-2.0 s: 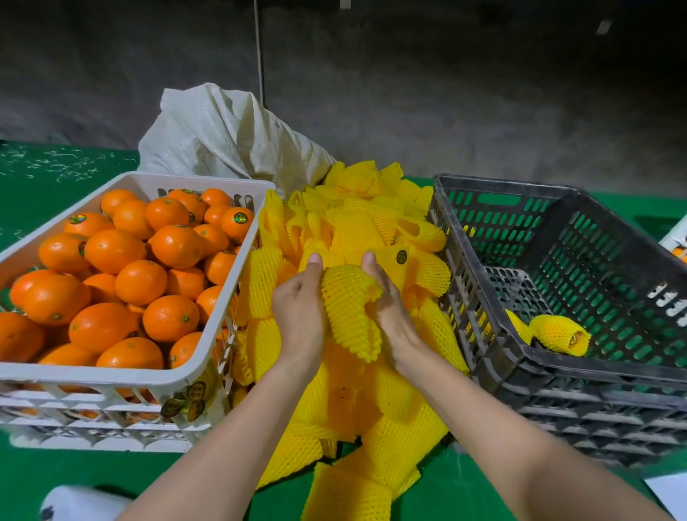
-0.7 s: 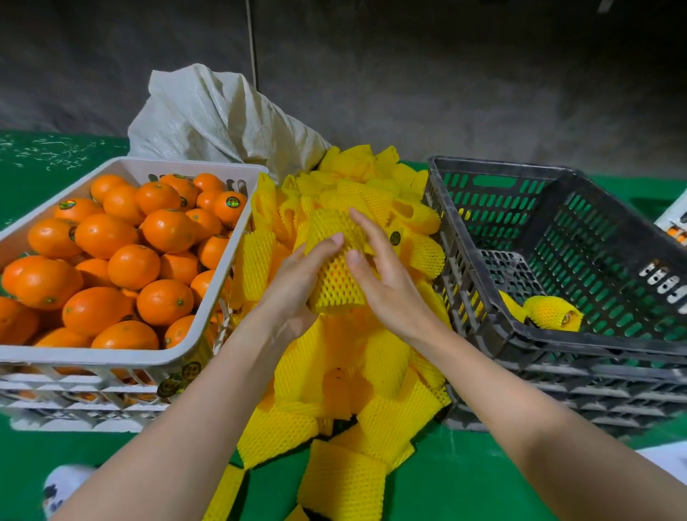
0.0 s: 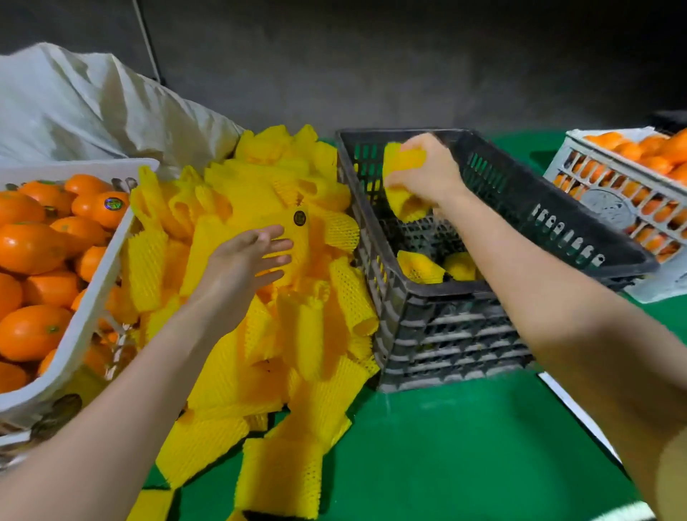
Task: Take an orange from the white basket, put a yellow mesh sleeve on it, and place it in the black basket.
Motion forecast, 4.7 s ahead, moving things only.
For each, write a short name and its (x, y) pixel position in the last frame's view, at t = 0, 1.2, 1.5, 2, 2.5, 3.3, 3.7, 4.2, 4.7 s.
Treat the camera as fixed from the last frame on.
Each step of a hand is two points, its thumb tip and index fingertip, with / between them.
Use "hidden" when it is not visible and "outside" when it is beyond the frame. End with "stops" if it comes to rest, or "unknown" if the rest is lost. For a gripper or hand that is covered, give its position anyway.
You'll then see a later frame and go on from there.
yellow mesh sleeve: (288, 238) (283, 238) (260, 233) (237, 270) (234, 330) (209, 362) (196, 366) (190, 351) (177, 316)
small dark oval sticker: (299, 218) (299, 218) (287, 213) (221, 220) (162, 299) (66, 427) (53, 429) (35, 431) (35, 431)
left hand: (268, 232)/(285, 230) (243, 252)/(251, 243) (239, 240)/(232, 213) (235, 234)/(217, 213) (198, 289)/(202, 286) (79, 432)/(80, 435) (36, 420)/(50, 414) (167, 327)/(155, 309) (153, 282)/(167, 288)
right hand: (383, 179)/(399, 152) (302, 228)/(283, 199) (278, 215)/(273, 200) (234, 238)/(237, 213) (210, 292)/(209, 277) (203, 316)/(192, 307) (190, 320)/(178, 309) (210, 305)/(186, 274) (190, 264)/(199, 261)

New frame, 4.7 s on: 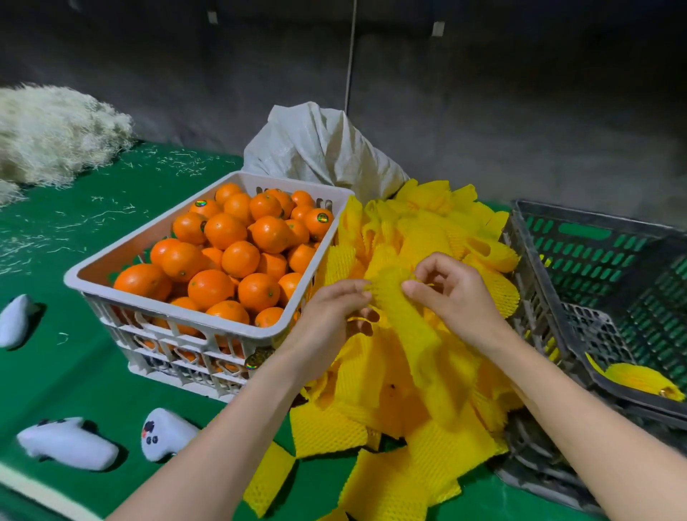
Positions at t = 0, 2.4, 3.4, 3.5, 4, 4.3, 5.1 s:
orange: (270, 234) (406, 276) (394, 289) (393, 295) (406, 308) (408, 318) (406, 311)
yellow mesh sleeve: (410, 322) (404, 299) (397, 301) (395, 305) (406, 306) stops
left hand: (370, 289)/(382, 296) (392, 244)/(400, 261) (361, 240)/(356, 283) (373, 244)/(361, 285) (392, 252)/(396, 281) (403, 251)/(400, 274) (418, 278)/(419, 286)
right hand: (400, 284)/(414, 285) (443, 262)/(432, 265) (431, 257)/(404, 258) (412, 261)/(398, 270) (420, 270)/(399, 284) (417, 274)/(404, 288) (428, 260)/(428, 268)

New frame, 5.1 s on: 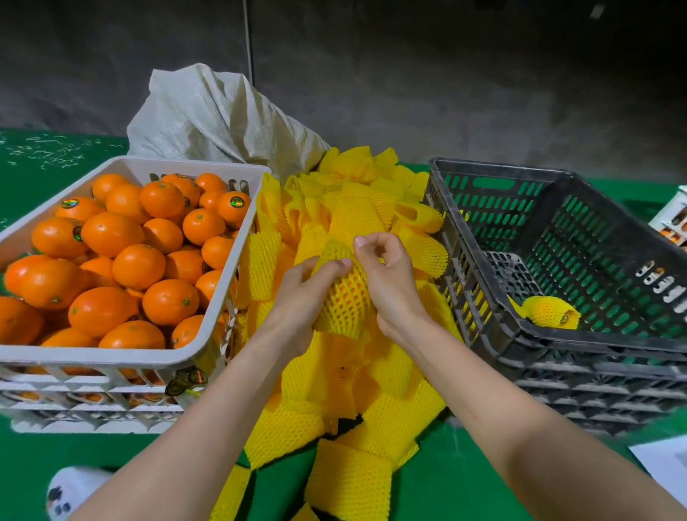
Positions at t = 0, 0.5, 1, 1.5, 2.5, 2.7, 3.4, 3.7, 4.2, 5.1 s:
orange: (341, 292) (429, 219) hidden hidden hidden hidden hidden hidden hidden hidden
yellow mesh sleeve: (341, 290) (422, 223) (474, 268) hidden hidden hidden hidden hidden hidden hidden
orange: (112, 234) (112, 234) (112, 234) (112, 234) (112, 234) (112, 234) (195, 226) (287, 219) (327, 257) (325, 276)
yellow mesh sleeve: hidden hidden hidden (392, 267) (331, 306) (300, 291) (306, 277) (336, 292) (379, 278) (342, 278)
left hand: (348, 256)/(350, 265) (363, 204)/(385, 206) (391, 246)/(399, 237) (397, 270)/(398, 255) (312, 268)/(299, 237) (260, 238)/(251, 222) (203, 233)/(184, 198) (286, 226)/(278, 193) (352, 264)/(343, 224) (305, 235)/(342, 242)
right hand: (356, 235)/(357, 244) (398, 225)/(426, 194) (474, 290)/(469, 260) (480, 281)/(477, 276) (309, 277)/(301, 231) (295, 270)/(300, 257) (304, 236)/(282, 234) (310, 253)/(286, 243) (359, 242)/(360, 228) (348, 232)/(343, 250)

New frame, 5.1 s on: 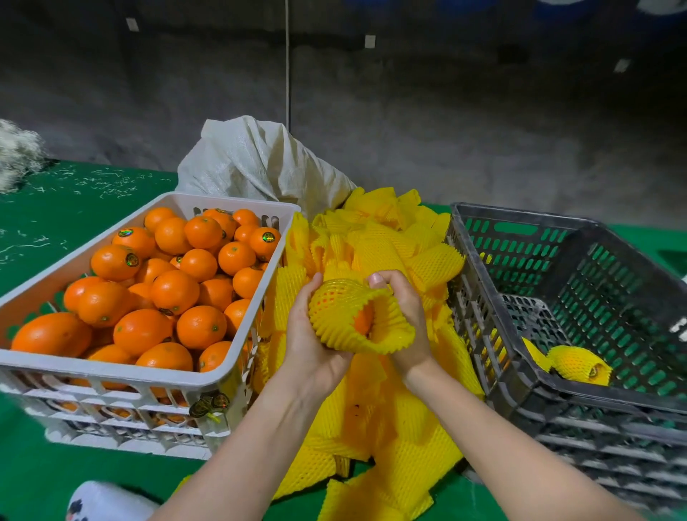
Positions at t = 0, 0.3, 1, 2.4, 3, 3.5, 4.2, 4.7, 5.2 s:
orange: (346, 313) (352, 312) (353, 320) (482, 278) (510, 329) (525, 354) hidden hidden hidden
yellow mesh sleeve: (361, 316) (365, 315) (351, 320) (459, 271) (517, 351) (519, 353) hidden hidden hidden
yellow mesh sleeve: (460, 372) (460, 372) (460, 372) (460, 372) (458, 367) (454, 342) (354, 311) (274, 305) (276, 317)
left hand: (329, 274)/(363, 281) (322, 271)/(329, 275) (325, 273)/(335, 311) (404, 255)/(423, 259) (450, 341)/(427, 316) (439, 324)/(434, 313) (355, 316)/(329, 322) (283, 300)/(257, 305) (193, 300)/(173, 266)
right hand: (369, 272)/(364, 289) (377, 273)/(336, 293) (374, 279)/(355, 295) (433, 272)/(465, 241) (529, 387)/(513, 351) (526, 359)/(517, 350) (359, 302)/(376, 280) (271, 282)/(275, 268) (269, 270)/(291, 281)

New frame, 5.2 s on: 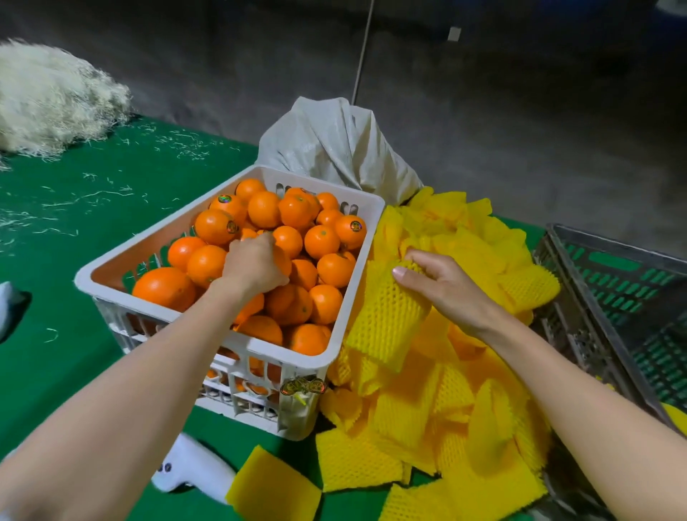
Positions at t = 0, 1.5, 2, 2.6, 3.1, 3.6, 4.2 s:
orange: (273, 263) (449, 307) (461, 317) (477, 328) (450, 324) (468, 330) (474, 342)
yellow mesh sleeve: (389, 315) (544, 372) (533, 361) (521, 348) (470, 329) (493, 338) (504, 348)
left hand: (284, 277)/(269, 240) (473, 317)/(456, 269) unknown
right hand: (389, 266)/(400, 280) (489, 289)/(473, 291) unknown

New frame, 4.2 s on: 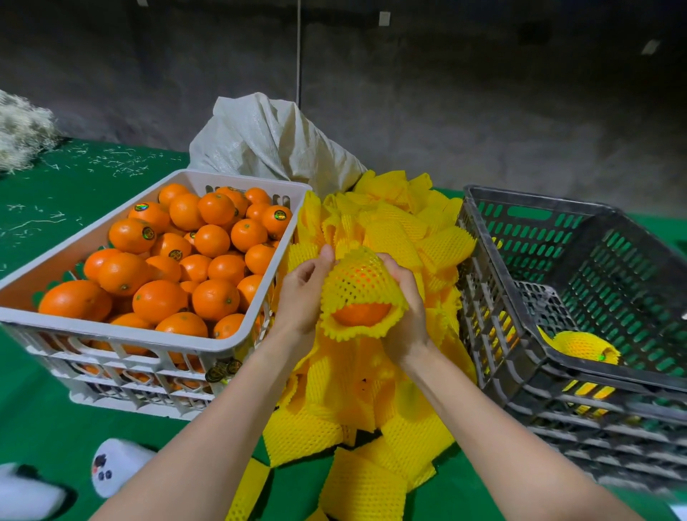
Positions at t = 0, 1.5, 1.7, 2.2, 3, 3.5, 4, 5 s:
orange: (362, 299) (405, 317) (511, 247) hidden hidden hidden hidden hidden
yellow mesh sleeve: (361, 294) (399, 323) (500, 247) hidden hidden hidden hidden hidden
orange: (215, 299) (215, 299) (215, 299) (215, 299) (215, 299) (215, 299) (220, 301) (316, 250)
yellow mesh sleeve: (408, 387) (408, 387) (408, 387) (418, 370) (409, 312) (370, 311) (279, 282) (320, 313)
left hand: (332, 246)/(349, 267) (374, 245)/(379, 252) (412, 253)/(424, 254) (424, 387)/(434, 352) (396, 331)/(400, 304) (370, 296)/(361, 307) (245, 257)/(255, 255) (310, 234)/(327, 242)
right hand: (374, 259)/(353, 263) (380, 335)/(405, 293) (479, 252)/(522, 222) (513, 360)/(522, 361) (533, 264)/(527, 262) (370, 286)/(394, 276) (306, 256)/(317, 249) (316, 285)/(323, 272)

